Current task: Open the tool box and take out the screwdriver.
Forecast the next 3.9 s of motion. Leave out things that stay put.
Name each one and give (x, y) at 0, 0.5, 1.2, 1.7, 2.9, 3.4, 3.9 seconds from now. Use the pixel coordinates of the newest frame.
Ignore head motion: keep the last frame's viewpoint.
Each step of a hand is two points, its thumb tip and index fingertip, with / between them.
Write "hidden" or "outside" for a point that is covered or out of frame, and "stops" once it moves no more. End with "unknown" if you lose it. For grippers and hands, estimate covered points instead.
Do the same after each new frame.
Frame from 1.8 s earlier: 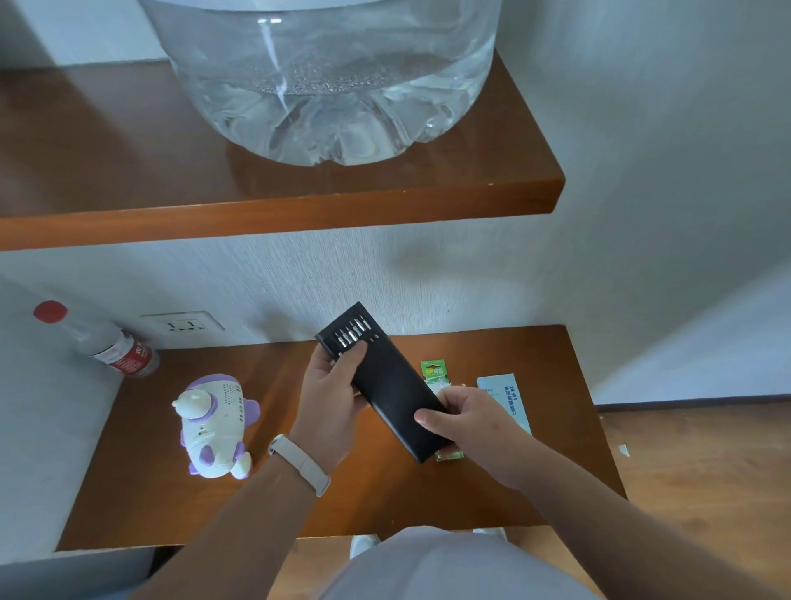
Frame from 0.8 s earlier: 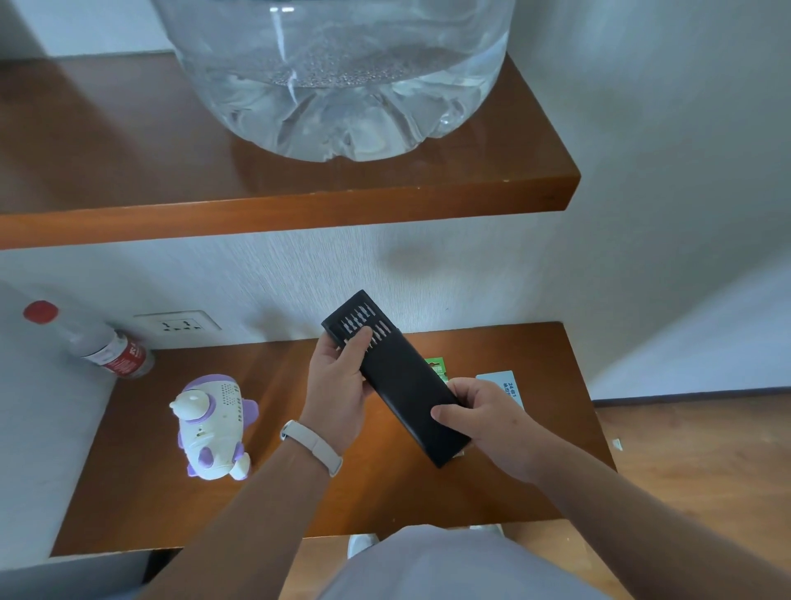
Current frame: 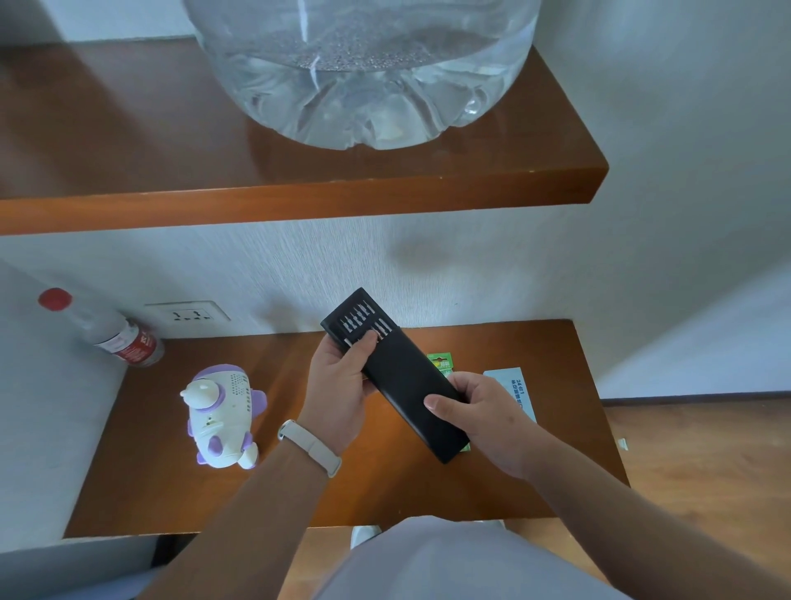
black screwdriver bit tray: (362, 324) (356, 330) (361, 342) (337, 326) (279, 435) (293, 422) (348, 393)
black tool box sleeve: (417, 395) (414, 399) (417, 425) (440, 436) (385, 392) (379, 397) (397, 444)
left hand: (367, 335)/(370, 321) (360, 339)/(363, 325) (371, 357)/(372, 341) (343, 334)/(344, 317) (284, 443)/(286, 420) (297, 429)/(299, 407) (354, 402)/(358, 381)
right hand: (428, 397)/(429, 402) (425, 402)/(426, 406) (403, 404)/(405, 410) (423, 414)/(426, 418) (378, 407)/(385, 398) (366, 414)/(372, 395) (373, 383)/(363, 372)

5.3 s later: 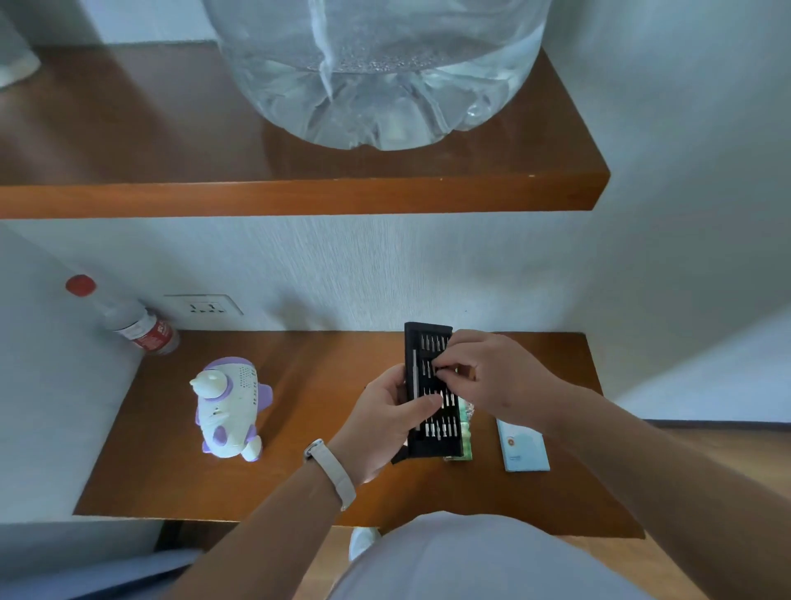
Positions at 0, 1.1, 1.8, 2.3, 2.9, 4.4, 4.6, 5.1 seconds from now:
black screwdriver bit tray: (433, 390) (437, 390) (443, 399) (446, 407) (449, 398) (457, 376) (459, 378) (463, 383)
silver screwdriver: (415, 381) (415, 381) (415, 381) (415, 381) (415, 381) (415, 381) (435, 387) (437, 401)
small metal screwdriver bit: hidden hidden hidden (447, 387) (483, 365) hidden hidden hidden
left hand: (442, 397)/(440, 376) (445, 394)/(446, 376) (452, 403)/(451, 386) (453, 410)/(454, 393) (454, 400)/(454, 383) (436, 352)/(433, 330) (441, 355)/(441, 342) (437, 362)/(435, 349)
right hand: (439, 368)/(429, 363) (448, 380)/(446, 374) (451, 388)/(452, 383) (450, 382)/(444, 376) (490, 364)/(483, 378) (457, 362)/(444, 363) (457, 362)/(449, 365) (458, 366)/(454, 371)

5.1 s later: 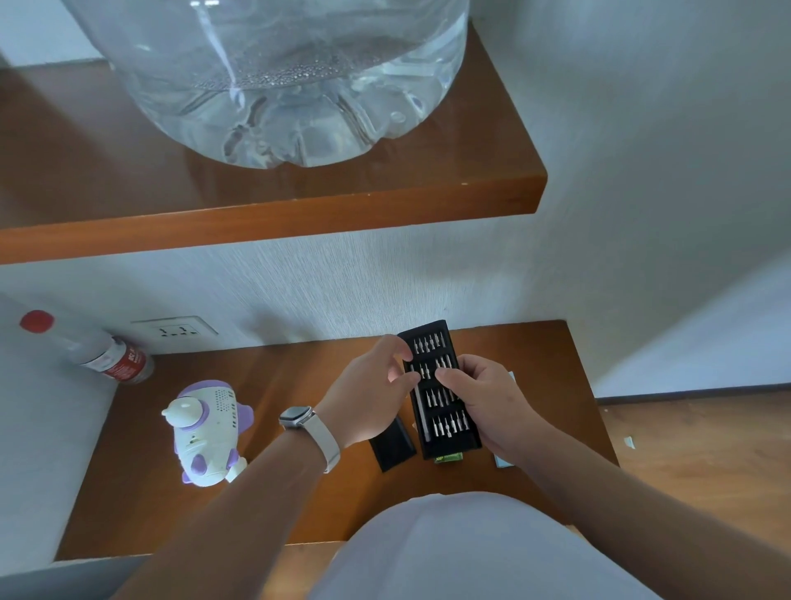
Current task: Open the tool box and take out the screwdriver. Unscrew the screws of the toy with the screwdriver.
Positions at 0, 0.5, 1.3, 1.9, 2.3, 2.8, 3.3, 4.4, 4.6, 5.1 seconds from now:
black screwdriver bit tray: (439, 390) (441, 382) (434, 386) (359, 426) (330, 431) (327, 428) stops
silver screwdriver: (420, 406) (421, 398) (413, 402) (316, 429) (287, 453) (289, 448) (312, 434) (420, 425) (423, 423) (432, 405)
left hand: (413, 368)/(411, 355) (419, 368)/(413, 348) (414, 377)/(400, 367) (296, 402)/(303, 401) (264, 426)/(266, 421) (263, 421)/(268, 416) (292, 409)/(300, 406) (443, 393)/(452, 391) (452, 389)/(458, 385) (447, 396)/(453, 394)
right hand: (435, 370)/(432, 376) (438, 364)/(438, 368) (431, 370)/(431, 375) (353, 412)/(360, 424) (331, 419)/(342, 429) (338, 416)/(347, 426) (368, 423)/(347, 411) (461, 384)/(455, 380) (465, 377)/(462, 379) (456, 391)/(451, 396)

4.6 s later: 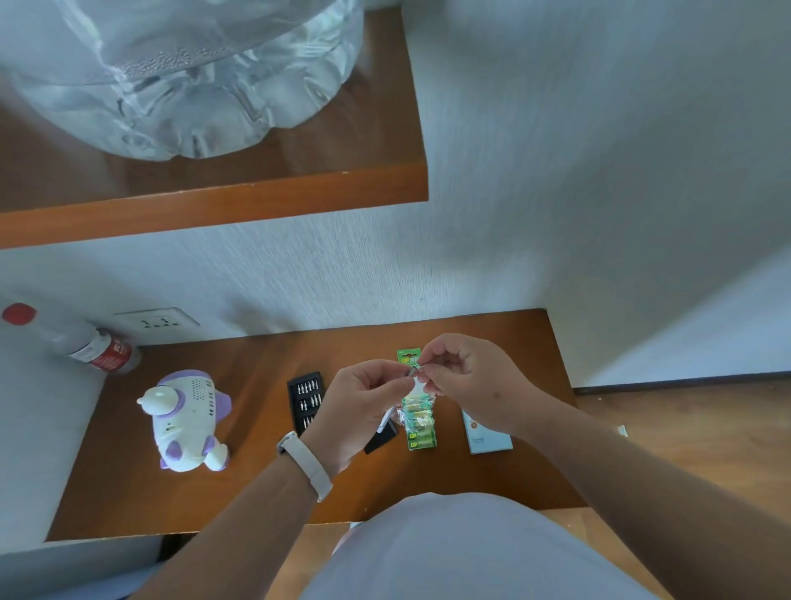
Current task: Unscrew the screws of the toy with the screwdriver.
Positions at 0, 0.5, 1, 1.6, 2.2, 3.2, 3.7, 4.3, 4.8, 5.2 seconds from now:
silver screwdriver: (391, 411) (400, 394) (402, 399) (368, 399) (230, 418) (200, 388) (183, 376) (87, 407) (58, 433) (76, 436)
white and purple toy: (185, 421) (185, 421) (185, 421) (185, 421) (185, 421) (189, 418) (125, 393) (8, 380) outside (1, 402)
small metal screwdriver bit: (414, 369) (408, 380) (390, 357) (340, 392) (205, 408) (184, 364) (162, 351) (50, 400) (13, 421) (32, 423)
left hand: (411, 377)/(418, 374) (406, 384)/(413, 382) (400, 375)/(403, 373) (368, 389)/(367, 400) (160, 446)/(163, 451) (163, 412)/(196, 404) (92, 387)/(138, 371) outside outside (27, 401)/outside
right hand: (422, 365)/(416, 367) (414, 379)/(408, 384) (416, 382)/(412, 370) (376, 407)/(379, 414) (240, 425)/(234, 434) (203, 396)/(207, 401) (187, 381)/(183, 388) (99, 413)/(81, 415) (67, 443)/(50, 448) (83, 446)/(72, 453)

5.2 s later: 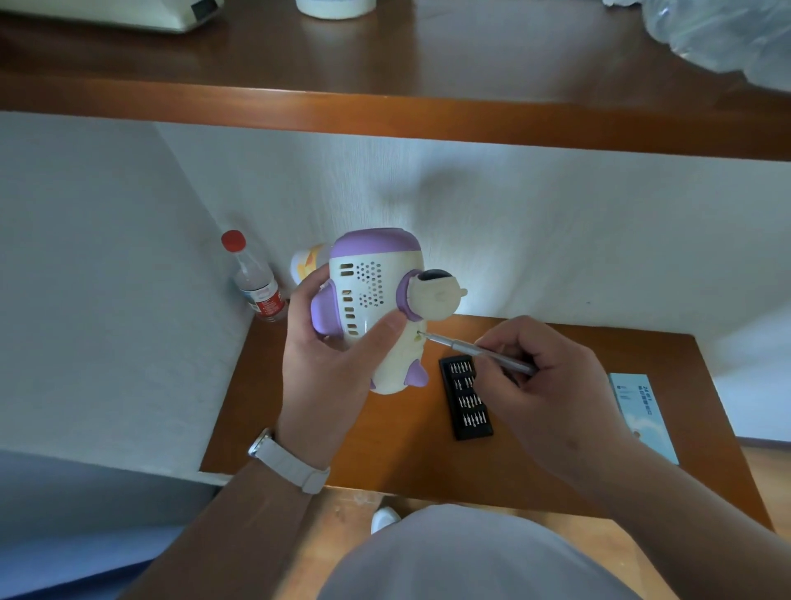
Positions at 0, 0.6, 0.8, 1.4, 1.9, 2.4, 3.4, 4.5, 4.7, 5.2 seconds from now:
silver screwdriver: (476, 351) (488, 345) (484, 340) (472, 320) (476, 317) (469, 314) (469, 306) (472, 306) (471, 308) (473, 313)
white and purple toy: (377, 308) (396, 307) (395, 303) (385, 293) (392, 291) stops
small metal screwdriver bit: (423, 333) (443, 334) (440, 328) (428, 316) (433, 313) stops
left hand: (398, 313)/(333, 264) (418, 317)/(359, 270) (419, 309)/(361, 266) (407, 301)/(350, 257) (413, 299)/(358, 258) (410, 295)/(355, 253) (407, 290)/(355, 249) (409, 287)/(361, 251) (411, 291)/(365, 252) (412, 293)/(364, 249)
right hand: (479, 363)/(477, 367) (485, 346)/(488, 355) (475, 335)/(490, 362) (460, 316)/(472, 327) (470, 312)/(490, 332) (466, 300)/(484, 329) (462, 295)/(492, 326) (464, 301)/(480, 316) (466, 297)/(497, 330) (466, 303)/(491, 328)

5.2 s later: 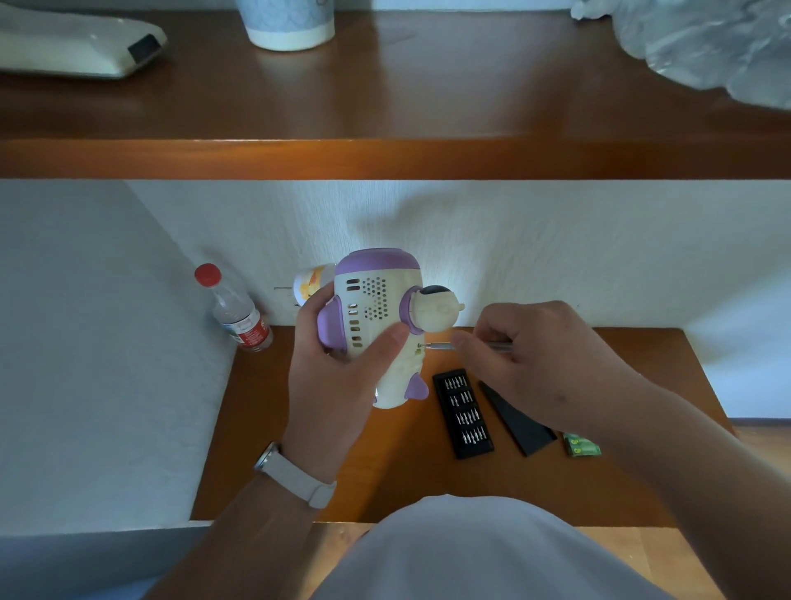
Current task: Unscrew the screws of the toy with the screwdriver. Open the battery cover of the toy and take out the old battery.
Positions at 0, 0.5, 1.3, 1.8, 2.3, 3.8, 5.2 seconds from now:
silver screwdriver: (465, 346) (472, 358) (468, 371) (457, 366) (468, 366) (524, 402) hidden
white and purple toy: (377, 325) (379, 338) (378, 350) (364, 348) (369, 343) (443, 365) (488, 355)
small metal screwdriver bit: (424, 346) (427, 358) (426, 370) (414, 365) (424, 362) (515, 383) hidden
left hand: (398, 331)/(344, 286) (400, 342)/(345, 300) (397, 354)/(345, 313) (382, 350)/(333, 314) (383, 344)/(340, 312) (453, 349)/(429, 342) (504, 364)/(457, 322)
right hand: (456, 338)/(484, 360) (461, 360)/(475, 359) (459, 370)/(479, 380) (445, 367)/(465, 373) (460, 366)/(479, 380) (528, 414)/(531, 416) (525, 371)/(507, 336)

